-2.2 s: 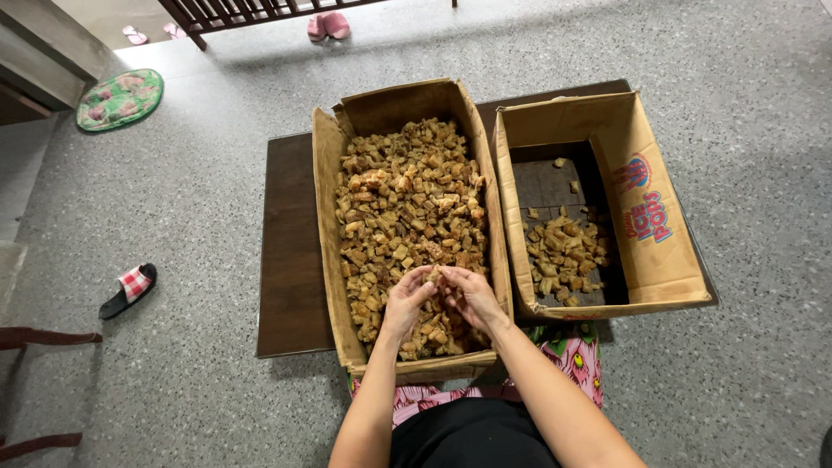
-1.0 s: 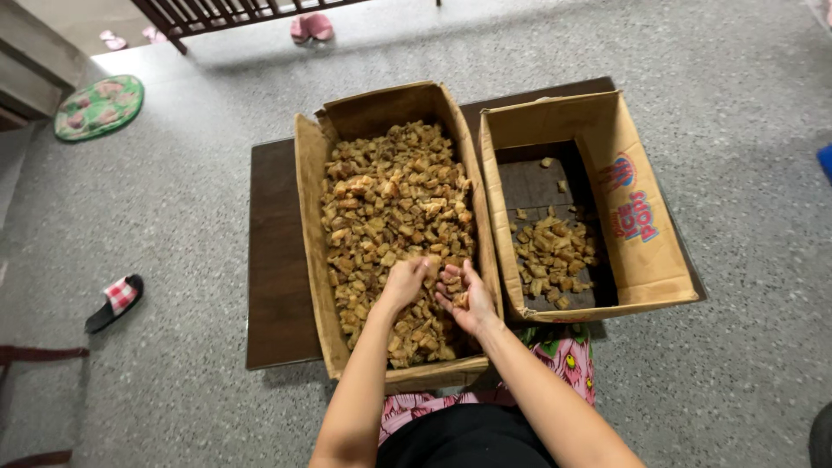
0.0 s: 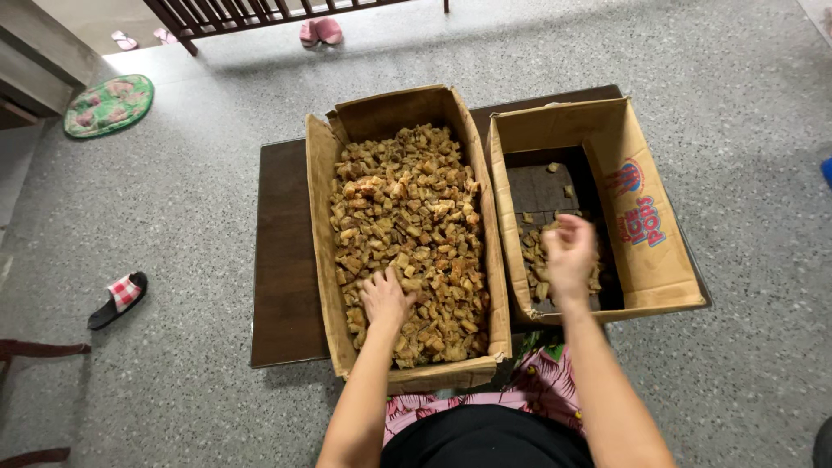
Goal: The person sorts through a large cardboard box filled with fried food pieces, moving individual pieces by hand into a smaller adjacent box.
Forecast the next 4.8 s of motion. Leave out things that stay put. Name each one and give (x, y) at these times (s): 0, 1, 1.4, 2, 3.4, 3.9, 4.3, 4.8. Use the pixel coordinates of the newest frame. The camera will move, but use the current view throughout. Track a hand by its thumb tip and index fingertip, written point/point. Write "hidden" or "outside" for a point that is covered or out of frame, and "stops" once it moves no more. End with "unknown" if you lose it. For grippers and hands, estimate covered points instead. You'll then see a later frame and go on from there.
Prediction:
handful of fried food pieces: hidden (442, 283) (439, 279) (443, 285) (454, 280) (438, 285) (444, 282) (455, 271)
left hand: (414, 298)/(386, 272) (410, 270)/(421, 262) (428, 254)/(440, 251) (439, 253)/(451, 252) (452, 293)/(452, 275) (422, 266)/(425, 273) (424, 273)/(431, 266) (422, 272)/(432, 252)
right hand: (549, 233)/(561, 218) (463, 259)/(440, 263) (454, 268)/(437, 261) (467, 256)/(435, 267) (480, 252)/(440, 256) (442, 274)/(431, 275) (451, 272)/(440, 263) (467, 255)/(454, 252)

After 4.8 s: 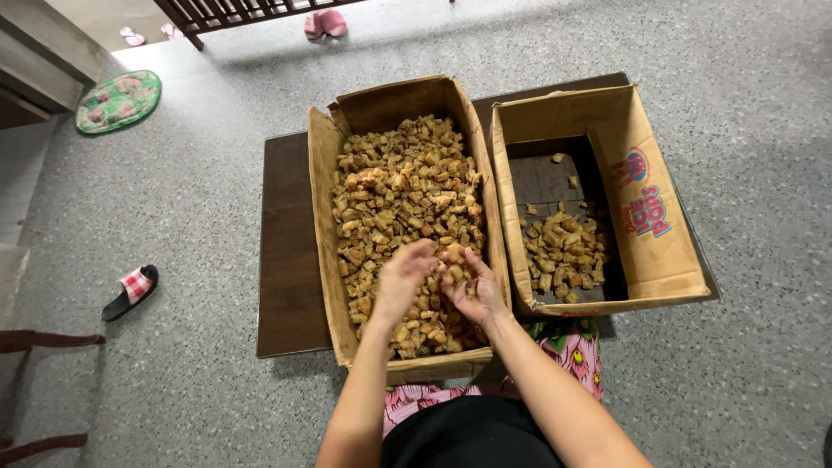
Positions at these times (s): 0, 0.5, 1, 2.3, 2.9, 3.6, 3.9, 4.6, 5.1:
handful of fried food pieces: (455, 265) (463, 261) (463, 271) (453, 276) (457, 276) (454, 282) (443, 284) (454, 282) (458, 279)
left hand: (422, 266)/(432, 246) (439, 302)/(430, 263) (420, 297)/(419, 279) (416, 256)/(424, 249) (458, 286)/(454, 256) (437, 270)/(431, 272) (429, 264)/(423, 274) (444, 263)/(446, 265) (427, 249)/(446, 241)
right hand: (467, 249)/(454, 246) (480, 245)/(462, 247) (477, 248)/(466, 248) (473, 247)/(444, 250) (479, 247)/(445, 250) (459, 256)/(437, 254) (436, 277)/(427, 266) (461, 259)/(440, 253) (474, 250)/(443, 251)

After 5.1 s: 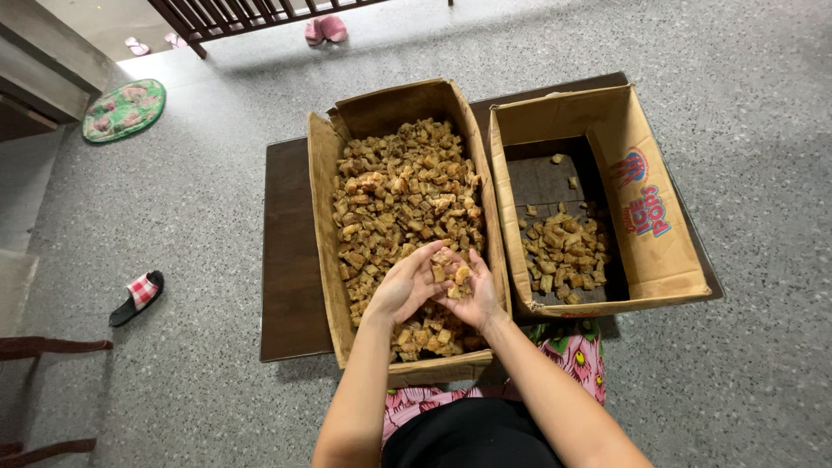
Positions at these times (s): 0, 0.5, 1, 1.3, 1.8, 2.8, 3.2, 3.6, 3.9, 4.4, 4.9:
handful of fried food pieces: (458, 279) (458, 275) (611, 231) hidden hidden hidden hidden hidden hidden hidden hidden
left hand: (426, 250)/(444, 242) (427, 264)/(437, 238) (404, 260)/(397, 252) (475, 285)/(458, 235) (450, 295)/(440, 253) (424, 267)/(435, 255) (379, 263)/(387, 254) (393, 275)/(396, 266) (408, 277)/(412, 264) (388, 278)/(399, 265) (406, 278)/(406, 265)
right hand: (473, 250)/(442, 251) (475, 247)/(453, 249) (643, 206)/(620, 206) (597, 210)/(611, 199) (450, 263)/(453, 252) (448, 251)/(429, 264) (437, 262)/(423, 266) (434, 260)/(418, 262) (441, 252)/(421, 266) (445, 255)/(431, 267) (426, 270)/(416, 272)

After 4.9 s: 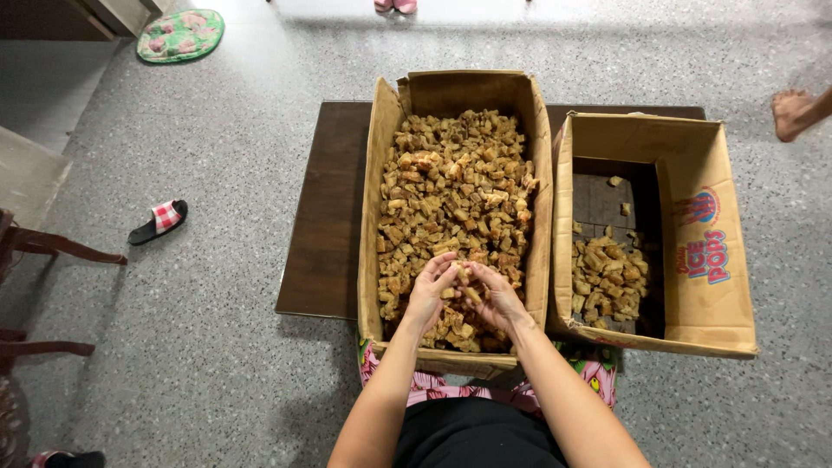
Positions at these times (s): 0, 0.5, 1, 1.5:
left hand: (453, 267)/(454, 255) (455, 267)/(457, 264) (459, 269)/(464, 267) (463, 274)/(468, 287)

